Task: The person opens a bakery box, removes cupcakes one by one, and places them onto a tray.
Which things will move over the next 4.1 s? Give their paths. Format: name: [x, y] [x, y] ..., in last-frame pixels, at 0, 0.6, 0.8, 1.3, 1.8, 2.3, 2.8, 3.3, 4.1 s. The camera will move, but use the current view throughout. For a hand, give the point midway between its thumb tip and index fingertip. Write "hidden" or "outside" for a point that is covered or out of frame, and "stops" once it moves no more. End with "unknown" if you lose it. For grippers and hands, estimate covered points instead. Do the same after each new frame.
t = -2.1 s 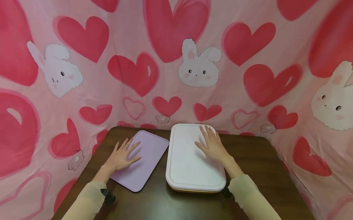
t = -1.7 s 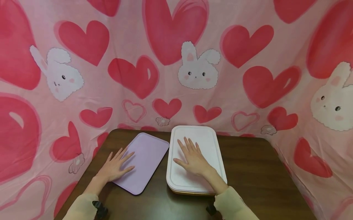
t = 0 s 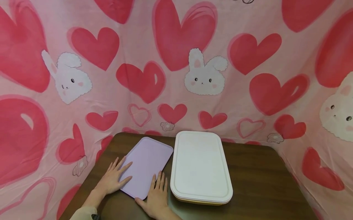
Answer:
right hand: [143, 189] [147, 183] [147, 183] [147, 181] [148, 180] [145, 180] [150, 173] [183, 162] [212, 154]

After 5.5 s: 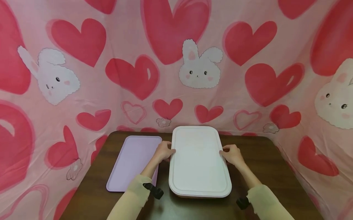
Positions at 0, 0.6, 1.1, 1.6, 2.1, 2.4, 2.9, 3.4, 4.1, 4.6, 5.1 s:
white box lid: [199, 159] [202, 153] [214, 154] [229, 159] [243, 163] [250, 165] [256, 164] [259, 166] [256, 169] [254, 171] [257, 173]
left hand: [174, 148] [175, 143] [184, 145] [201, 149] [215, 151] [223, 154] [236, 165] [239, 172] [238, 173] [238, 178] [240, 168]
right hand: [222, 151] [227, 148] [241, 149] [257, 155] [271, 159] [276, 162] [276, 161] [279, 165] [274, 169] [275, 170] [267, 166]

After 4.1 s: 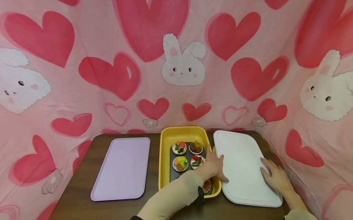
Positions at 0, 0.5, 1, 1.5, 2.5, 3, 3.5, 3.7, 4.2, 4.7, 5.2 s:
cream cupcake with dark berries and red fruit: [179, 148] [179, 148] [179, 148] [179, 148] [179, 148] [180, 149] [180, 149] [180, 148] [180, 148] [179, 143] [175, 141]
left hand: [227, 171] [227, 175] [228, 166] [210, 156] [185, 146] [182, 152] [181, 155] [181, 154] [181, 153] [181, 146] [178, 144]
right hand: [263, 164] [263, 165] [256, 162] [241, 160] [210, 175] [207, 179] stops

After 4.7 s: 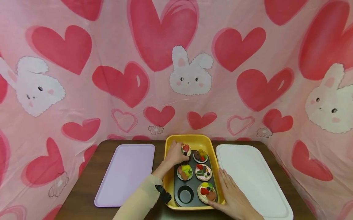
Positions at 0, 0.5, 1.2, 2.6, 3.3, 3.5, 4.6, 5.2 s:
cream cupcake with dark berries and red fruit: [185, 150] [180, 148] [175, 146] [157, 144] [148, 146] [147, 146] [146, 147] [144, 148]
left hand: [186, 153] [183, 151] [178, 147] [158, 145] [148, 147] [146, 147] [146, 148] [145, 150]

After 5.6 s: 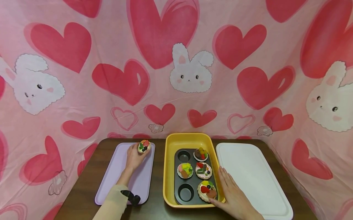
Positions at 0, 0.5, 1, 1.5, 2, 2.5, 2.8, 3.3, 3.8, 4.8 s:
cupcake with yellow, green and pink topping: [185, 170] [185, 170] [185, 170] [185, 170] [185, 170] [185, 170] [186, 171] [185, 170] [184, 166] [171, 161]
left hand: [144, 148] [142, 146] [161, 153] [182, 169] [187, 172] [185, 175] [185, 175] [186, 174] [184, 168] [172, 162]

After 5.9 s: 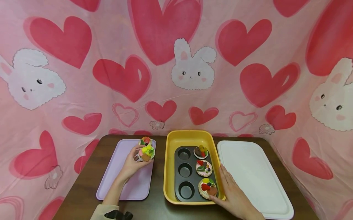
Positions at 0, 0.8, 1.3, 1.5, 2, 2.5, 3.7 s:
cupcake with yellow, green and pink topping: [146, 153] [133, 148] [128, 144] [127, 144] [126, 144] [127, 143] [130, 145]
left hand: [146, 155] [133, 149] [128, 145] [126, 145] [125, 145] [127, 145] [129, 146]

